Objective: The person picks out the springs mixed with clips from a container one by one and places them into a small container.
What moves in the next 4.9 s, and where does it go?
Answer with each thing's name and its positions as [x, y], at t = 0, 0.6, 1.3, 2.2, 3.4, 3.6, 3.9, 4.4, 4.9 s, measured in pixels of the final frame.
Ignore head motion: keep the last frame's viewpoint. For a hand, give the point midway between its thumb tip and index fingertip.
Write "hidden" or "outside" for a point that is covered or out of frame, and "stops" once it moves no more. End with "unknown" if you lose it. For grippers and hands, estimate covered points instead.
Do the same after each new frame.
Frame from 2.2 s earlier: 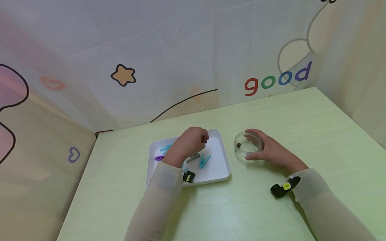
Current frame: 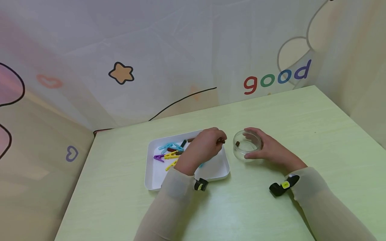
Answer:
short dark red spring: [223, 141] [228, 143] [233, 143] [239, 144] [244, 146] [244, 147] hidden hidden hidden
left hand: [224, 141] [228, 142] [235, 143] [240, 143] [244, 146] [244, 146] [243, 146] [241, 145] [237, 144]

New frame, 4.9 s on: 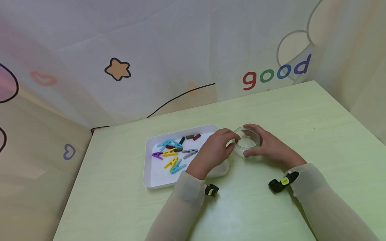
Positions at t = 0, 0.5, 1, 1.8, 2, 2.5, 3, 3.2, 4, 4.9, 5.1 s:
left hand: [236, 141] [231, 139] [226, 137] [219, 134] [216, 133] [211, 128] [207, 128] [206, 128] [204, 131] [204, 134] [204, 135]

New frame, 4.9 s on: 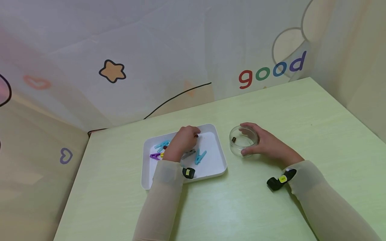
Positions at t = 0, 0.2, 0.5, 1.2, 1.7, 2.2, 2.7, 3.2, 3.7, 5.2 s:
long dark red spring: [197, 136] [197, 136] [197, 138] [197, 140] [196, 139] [196, 138] [195, 137] [195, 135] [196, 135] [210, 140]
left hand: [201, 134] [201, 135] [202, 138] [201, 140] [200, 139] [200, 139] [200, 137] [199, 136] [200, 135] [214, 139]

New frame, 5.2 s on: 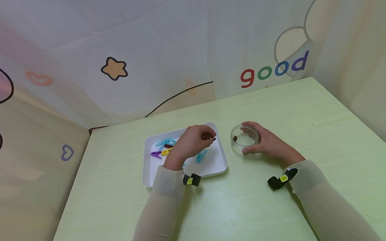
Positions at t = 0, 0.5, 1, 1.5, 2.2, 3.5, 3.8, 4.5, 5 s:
long dark red spring: [212, 139] [215, 139] [220, 139] [224, 139] [229, 138] [235, 137] [238, 137] stops
left hand: [215, 138] [218, 138] [223, 139] [226, 139] [230, 138] [237, 137] [239, 138] stops

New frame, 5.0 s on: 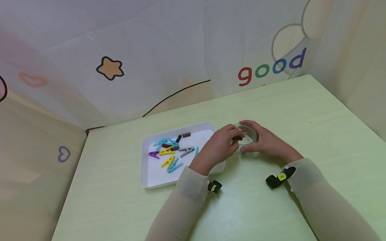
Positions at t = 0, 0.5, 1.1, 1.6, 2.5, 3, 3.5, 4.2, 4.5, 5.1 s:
left hand: [239, 138] [240, 139] [239, 139] [240, 139] [235, 135] [230, 132] [222, 129] [211, 127] [205, 126] [196, 128]

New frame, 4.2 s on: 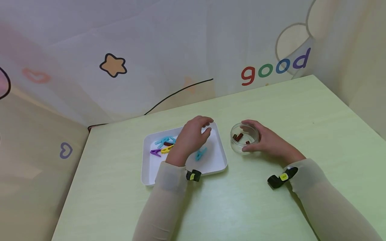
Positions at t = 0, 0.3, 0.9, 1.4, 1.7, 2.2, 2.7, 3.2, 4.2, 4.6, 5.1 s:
left hand: [213, 126] [207, 125] [199, 127] [195, 128] [195, 129] [193, 136] [192, 136] [192, 133] [191, 136] stops

